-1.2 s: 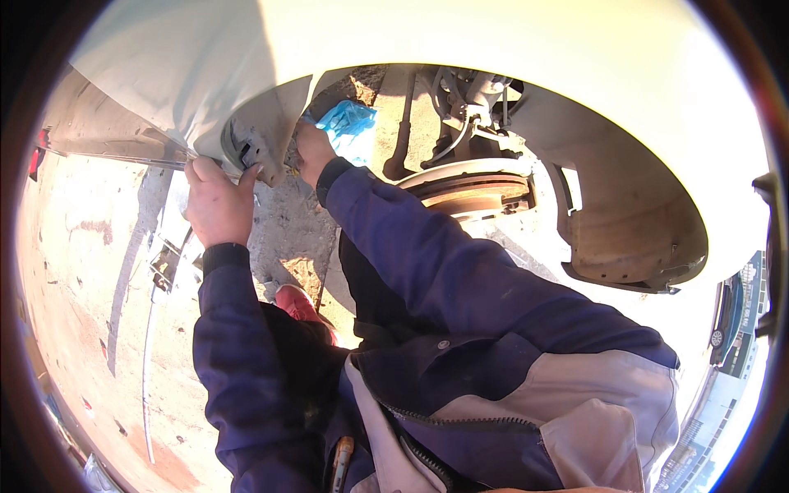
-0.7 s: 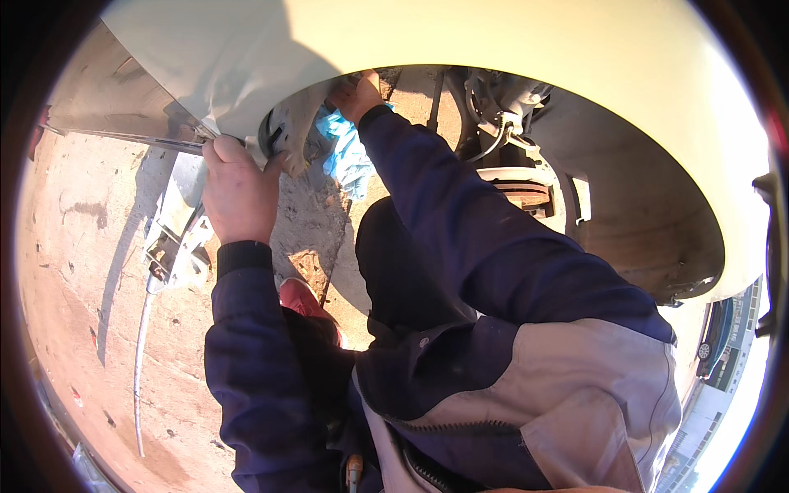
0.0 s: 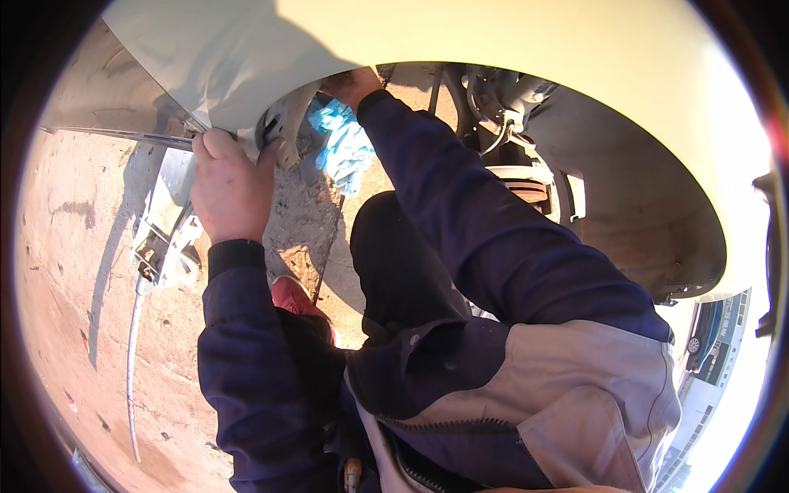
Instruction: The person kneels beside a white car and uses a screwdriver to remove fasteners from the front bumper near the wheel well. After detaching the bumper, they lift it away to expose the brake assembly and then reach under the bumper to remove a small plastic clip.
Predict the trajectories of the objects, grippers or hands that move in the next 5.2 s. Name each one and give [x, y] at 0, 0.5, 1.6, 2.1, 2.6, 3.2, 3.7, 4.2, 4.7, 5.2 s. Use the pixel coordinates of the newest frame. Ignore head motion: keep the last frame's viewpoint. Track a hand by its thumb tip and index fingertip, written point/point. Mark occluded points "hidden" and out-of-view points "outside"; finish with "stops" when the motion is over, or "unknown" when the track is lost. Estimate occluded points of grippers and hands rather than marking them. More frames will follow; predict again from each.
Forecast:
left hand: [277, 145]/[228, 146] [275, 142]/[228, 150] [272, 109]/[162, 105] [276, 113]/[158, 101] [273, 132]/[168, 112] [271, 131]/[172, 112] [275, 131]/[174, 110] [276, 127]/[172, 108] [275, 127]/[172, 111] [275, 130]/[175, 115]
right hand: [347, 43]/[331, 51] [313, 90]/[294, 101] [308, 90]/[285, 114] [297, 93]/[272, 109] [295, 96]/[271, 113] [359, 45]/[337, 50] [423, 17]/[403, 15] [422, 13]/[403, 11] [422, 8]/[403, 6] [405, 0]/[388, 0]

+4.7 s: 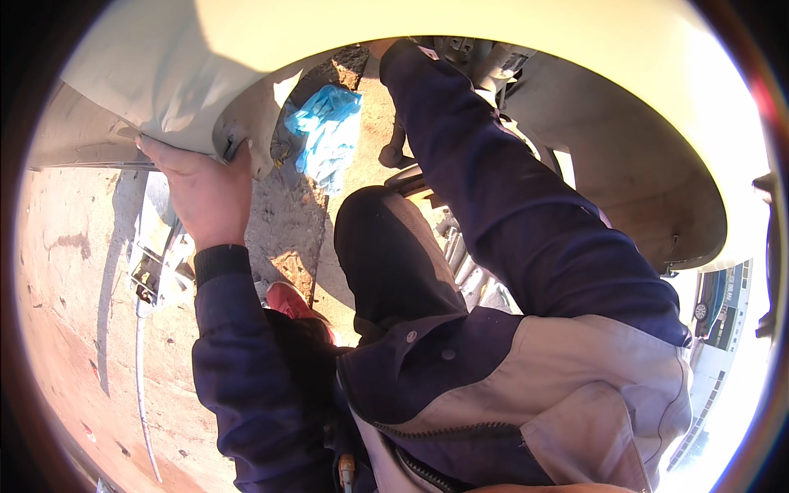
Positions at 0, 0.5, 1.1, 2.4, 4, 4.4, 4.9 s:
small metal screw: hidden hidden hidden hidden hidden [373, 184] [410, 51]
slim metal screwdriver bit: hidden hidden hidden hidden hidden [479, 243] [463, 81]
left hand: [243, 139]/[141, 139] [243, 142]/[146, 142] [241, 145]/[151, 147] [263, 205]/[261, 204] [300, 239]/[301, 233] [368, 189]/[370, 182] [396, 41]/[406, 47]
right hand: outside outside [391, 106]/[386, 97] [459, 275]/[462, 268] [441, 235]/[443, 234] [478, 255]/[469, 251] [457, 116]/[446, 115]

